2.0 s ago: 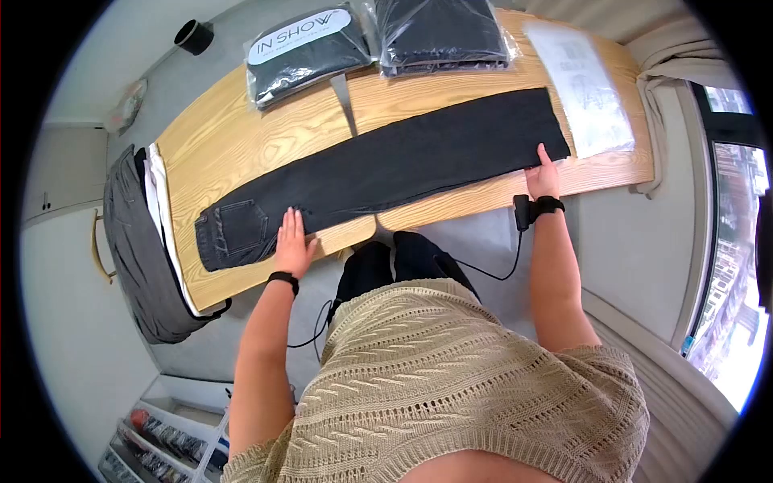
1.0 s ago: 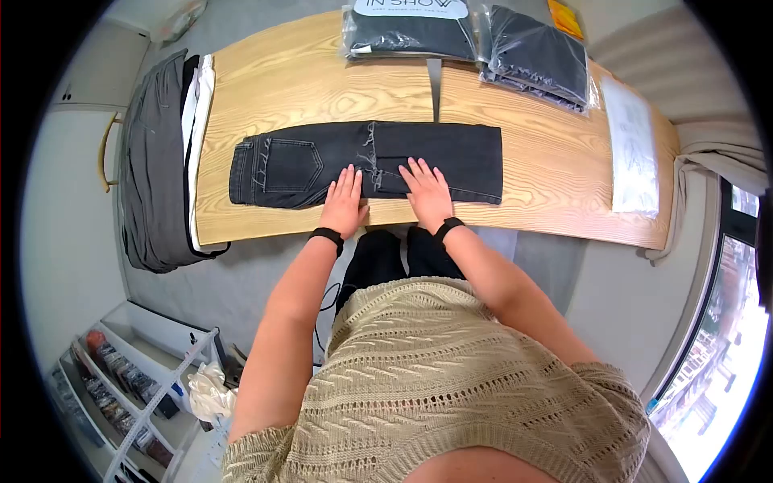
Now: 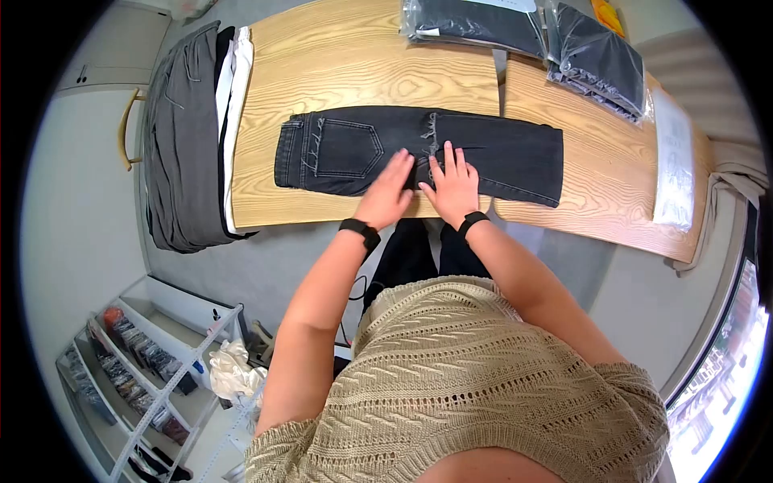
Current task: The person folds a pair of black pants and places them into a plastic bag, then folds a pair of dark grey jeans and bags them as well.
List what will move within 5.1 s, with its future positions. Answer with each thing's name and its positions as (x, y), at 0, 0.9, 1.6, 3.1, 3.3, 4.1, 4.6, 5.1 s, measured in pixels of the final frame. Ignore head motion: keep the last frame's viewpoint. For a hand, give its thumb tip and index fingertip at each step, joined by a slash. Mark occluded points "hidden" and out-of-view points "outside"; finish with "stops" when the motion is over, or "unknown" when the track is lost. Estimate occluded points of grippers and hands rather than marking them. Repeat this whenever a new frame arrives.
dark grey jeans: (418, 150) (416, 148) (504, 155) stops
left hand: (403, 187)/(406, 154) (313, 127)/(328, 132) (486, 177)/(520, 163) (450, 185)/(476, 160) (470, 198)/(488, 164) (483, 187)/(484, 152) (485, 183)/(488, 151) (480, 171)/(477, 147)
right hand: (424, 181)/(434, 153) (427, 180)/(437, 156) (443, 176)/(446, 158) (565, 178)/(573, 170) (540, 181)/(549, 161) (528, 186)/(536, 175) (533, 179)/(533, 163) (536, 166)/(530, 150)

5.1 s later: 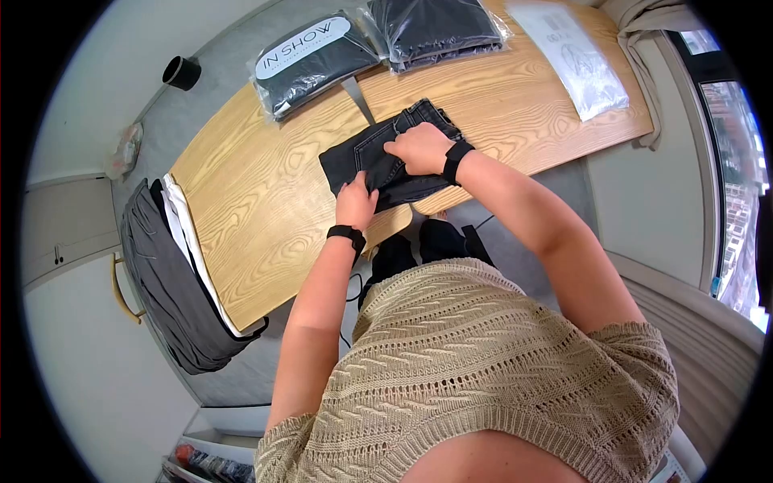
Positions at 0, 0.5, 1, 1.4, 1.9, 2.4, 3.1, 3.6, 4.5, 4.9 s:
clear plastic bag: hidden hidden hidden hidden hidden hidden hidden hidden (404, 131) (385, 154)
left hand: (377, 191)/(363, 173) (385, 192)/(370, 171) (375, 187)/(374, 167) (377, 194)/(387, 165) (376, 195)/(384, 169) (381, 207)/(389, 173) (370, 209)/(386, 180) (369, 213)/(385, 179) (327, 186)/(326, 171) (324, 203)/(318, 179)
right hand: (410, 158)/(397, 149) (420, 160)/(412, 154) (440, 166)/(418, 149) (445, 154)/(422, 141) (460, 161)/(436, 144) (416, 170)/(411, 145) (566, 91)/(572, 90) (576, 88)/(582, 95) (368, 226)/(376, 224) (342, 259)/(352, 255)

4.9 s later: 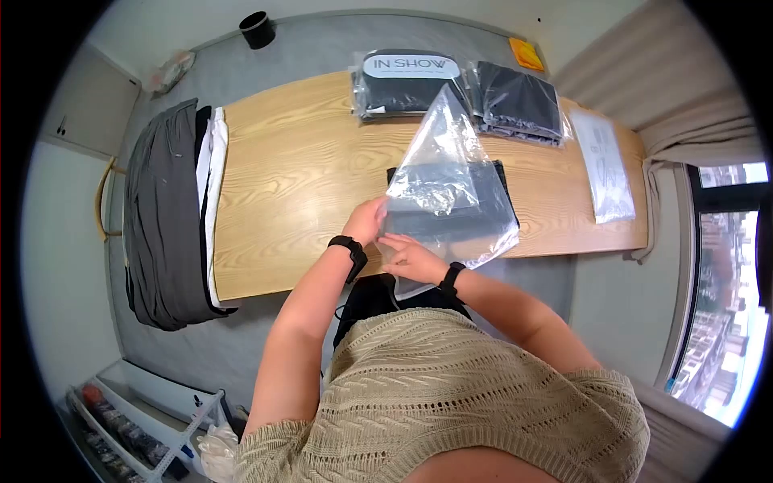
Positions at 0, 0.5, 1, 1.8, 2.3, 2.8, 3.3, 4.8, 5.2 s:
dark grey jeans: (448, 202) (448, 202) (452, 200) (444, 202) (382, 204) (344, 229) (355, 225) (407, 220) (411, 218)
clear plastic bag: (447, 193) (309, 210) (297, 201) (274, 200) (274, 200) (274, 200) (274, 200) (283, 197) (281, 196)
left hand: (381, 211)/(385, 188) (246, 231)/(258, 231) (231, 227)/(246, 224) (401, 223)/(385, 212) (355, 253)/(329, 238) (327, 286)/(307, 277) (356, 276)/(332, 262) (319, 261)/(314, 259) (319, 261)/(314, 260)
right hand: (386, 267)/(393, 267) (352, 234)/(349, 211) (416, 209)/(417, 196) (494, 205)/(490, 207) (439, 193)/(435, 173) (388, 184)/(377, 186) (378, 200)/(376, 198) (415, 212)/(401, 194) unknown

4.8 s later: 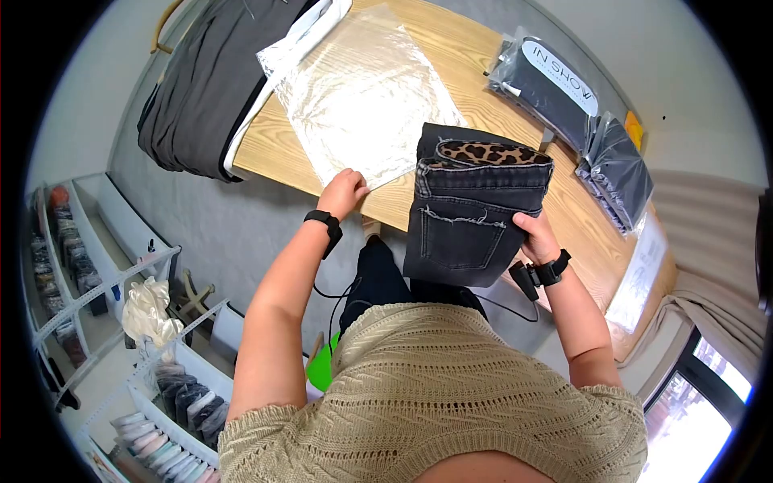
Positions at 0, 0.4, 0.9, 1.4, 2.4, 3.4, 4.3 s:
dark grey jeans: (475, 205) (480, 206) (485, 208) (452, 218) (420, 212) (401, 179) (374, 165)
clear plastic bag: (362, 103) (361, 100) (361, 99) (366, 102) (356, 95) (338, 114) (334, 111)
left hand: (365, 187)/(361, 181) (365, 187)/(361, 182) (364, 189)/(365, 183) (360, 183)/(375, 160) (353, 180)/(365, 148) (355, 209)/(380, 191) (320, 206)/(343, 179)

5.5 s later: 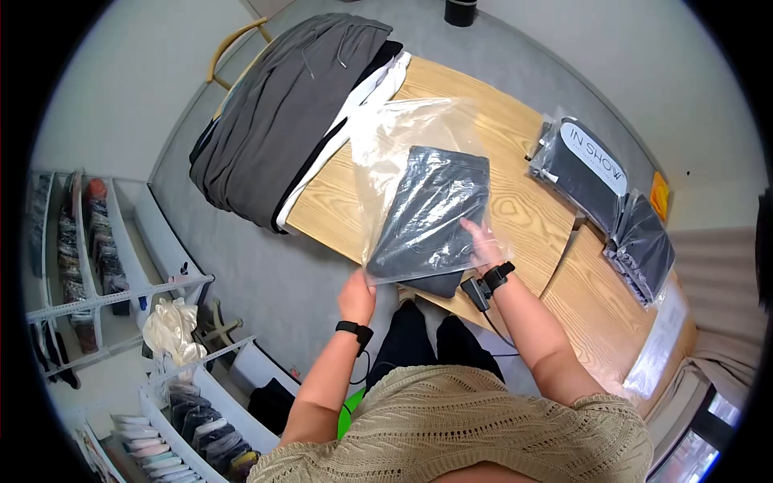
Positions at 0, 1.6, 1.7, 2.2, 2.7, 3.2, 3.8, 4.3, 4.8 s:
dark grey jeans: (434, 217) (454, 192) (452, 184) (444, 175) (432, 173) (430, 176) (425, 177) (417, 175) (409, 170)
clear plastic bag: (420, 191) (457, 219) (457, 218) (456, 221) (448, 226) (446, 225) (445, 226) (428, 221) (416, 214)
left hand: (372, 277)/(363, 266) (432, 327)/(421, 326) (436, 330)/(425, 329) (430, 338)/(422, 336) (424, 340)/(416, 338) (428, 342)/(419, 340) (428, 327)/(417, 330) (411, 310)/(408, 318) (412, 318)/(402, 320)
right hand: (461, 218)/(462, 209) (430, 249)/(427, 233) (426, 223)/(420, 215) (445, 197)/(433, 199) (414, 226)/(423, 209) (396, 213)/(398, 186) (431, 208)/(422, 204) (392, 201)/(391, 197) (365, 188)/(362, 169)

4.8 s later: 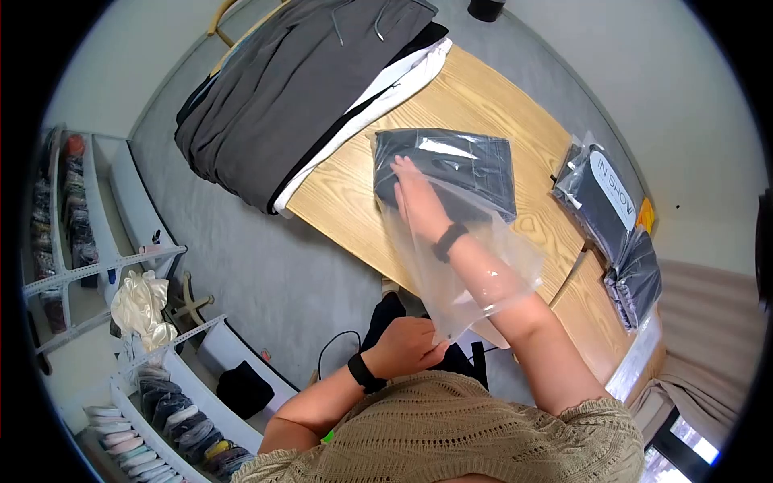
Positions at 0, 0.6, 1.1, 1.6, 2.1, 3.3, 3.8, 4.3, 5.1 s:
dark grey jeans: (444, 173) (443, 175) (445, 177) (448, 177) (452, 180) (452, 180) (520, 250) (503, 300) (527, 284)
clear plastic bag: (455, 227) (449, 227) (452, 234) (451, 235) (458, 240) (458, 240) (502, 294) (536, 281) (581, 252)
left hand: (446, 344)/(434, 344) (434, 351)/(418, 350) (423, 350)/(409, 349) (407, 349)/(398, 349) (396, 285)/(389, 269) (424, 244)/(444, 236) (451, 268)/(466, 262) (503, 219)/(500, 226) (521, 208)/(515, 223)
right hand: (395, 186)/(393, 162) (379, 184)/(388, 150) (398, 220)/(389, 190) (461, 210)/(486, 184) (512, 352)/(504, 352) (526, 343)/(542, 327) (541, 330)/(539, 318) (604, 310)/(595, 305) (612, 324)/(597, 313)

